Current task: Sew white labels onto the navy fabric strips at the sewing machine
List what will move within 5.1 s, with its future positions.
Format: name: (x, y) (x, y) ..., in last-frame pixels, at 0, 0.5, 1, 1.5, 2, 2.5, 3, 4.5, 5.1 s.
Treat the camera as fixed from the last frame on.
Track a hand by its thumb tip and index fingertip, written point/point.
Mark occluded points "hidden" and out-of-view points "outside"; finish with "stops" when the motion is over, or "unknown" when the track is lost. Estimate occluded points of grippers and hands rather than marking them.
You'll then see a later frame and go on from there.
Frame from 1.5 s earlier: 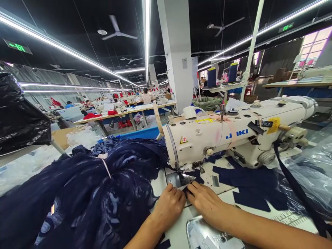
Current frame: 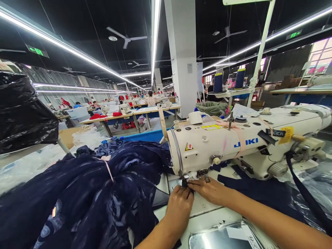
navy fabric strap: (185, 185) (184, 184) (175, 192) (172, 184) (172, 184) (172, 182) (170, 179) hidden hidden
left hand: (188, 195)/(192, 198) (185, 192)/(192, 192) (163, 194)/(175, 187) (177, 204)/(189, 194) (176, 205)/(189, 194) (174, 204)/(188, 193) (173, 199)/(186, 187) (178, 187)/(180, 182) (178, 185)/(180, 182)
right hand: (197, 188)/(187, 188) (194, 185)/(186, 185) (194, 201)/(188, 191) (195, 197)/(186, 192) (196, 195)/(191, 196) (195, 197)/(189, 194) (192, 201)/(186, 188) (205, 197)/(198, 201) (205, 198)/(195, 202)

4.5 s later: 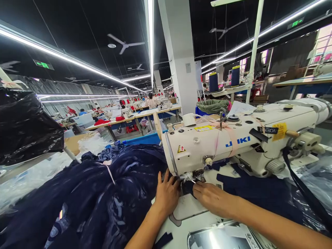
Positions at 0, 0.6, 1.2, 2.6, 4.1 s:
navy fabric scrap: (188, 187) (186, 188) (186, 188) (198, 182) (198, 182)
navy fabric strap: hidden hidden hidden (176, 233) (182, 202)
left hand: (178, 188)/(180, 183) (178, 186)/(180, 183) (178, 185)/(179, 183) (155, 217)/(158, 226) (173, 201)/(185, 202)
right hand: (204, 197)/(197, 201) (204, 198)/(195, 202) (201, 193)/(194, 196) (227, 197)/(232, 201) (231, 210)/(221, 207)

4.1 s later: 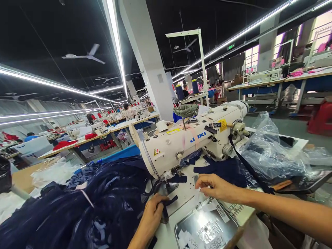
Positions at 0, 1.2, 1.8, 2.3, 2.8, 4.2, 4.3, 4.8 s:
navy fabric strap: (168, 203) (157, 215) (161, 212) (163, 187) (170, 198) stops
white label: (198, 193) (161, 207) (162, 202) hidden hidden hidden hidden hidden
left hand: (159, 204)/(170, 201) (160, 201)/(165, 207) (166, 206)/(166, 210) (157, 195)/(162, 200) (167, 200)/(169, 205) (165, 200)/(167, 208) (165, 202)/(167, 210) (165, 203)/(167, 210)
right hand: (204, 192)/(197, 193) (164, 197)/(167, 196) (165, 203)/(165, 197) (192, 163)/(191, 164) (194, 163)/(191, 165) (187, 195)/(185, 198) (188, 198)/(183, 201) (190, 196)/(182, 198)

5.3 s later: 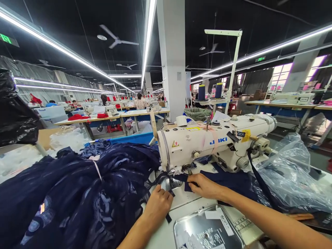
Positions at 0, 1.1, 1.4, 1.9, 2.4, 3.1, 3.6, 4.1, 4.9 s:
small navy fabric patch: hidden hidden hidden (200, 177) (193, 185) (185, 196) (184, 195) (184, 190) (195, 185)
right hand: (191, 186)/(193, 191) (195, 165)/(193, 165) (195, 166)/(192, 166) (205, 174)/(206, 177) (198, 179)/(200, 183) (188, 200)/(182, 198) (185, 196)/(182, 196) (186, 188)/(181, 192) (195, 183)/(195, 187)

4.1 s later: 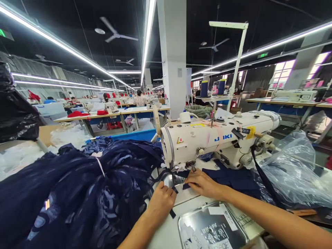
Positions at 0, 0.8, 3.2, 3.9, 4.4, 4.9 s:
small navy fabric patch: (187, 186) (198, 181) hidden hidden hidden hidden
right hand: (189, 184)/(184, 188) (199, 179)/(199, 183) unknown

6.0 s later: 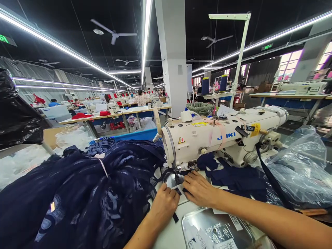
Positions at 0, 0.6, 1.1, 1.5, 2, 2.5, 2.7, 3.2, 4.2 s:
navy fabric strap: (178, 192) (179, 189) (180, 189) (180, 190) (179, 181) (179, 179) (178, 178) (177, 177) (172, 172)
small navy fabric patch: (185, 190) (184, 187) (183, 188) (182, 188) (178, 178) (177, 176) (177, 175) (177, 175) (178, 179)
left hand: (175, 193)/(174, 201) (177, 192)/(178, 194) (178, 191)/(179, 194) (177, 192)/(177, 199) (178, 192)/(180, 198) (178, 187)/(182, 192) (179, 187)/(182, 192) (178, 185)/(182, 190) (171, 183)/(178, 178)
right hand: (186, 191)/(186, 191) (185, 185)/(186, 190) (184, 185)/(184, 190) (187, 196)/(183, 197) (189, 183)/(182, 184) (188, 180)/(181, 181) (188, 179)/(181, 181) (188, 178)/(180, 178) (185, 186)/(179, 184)

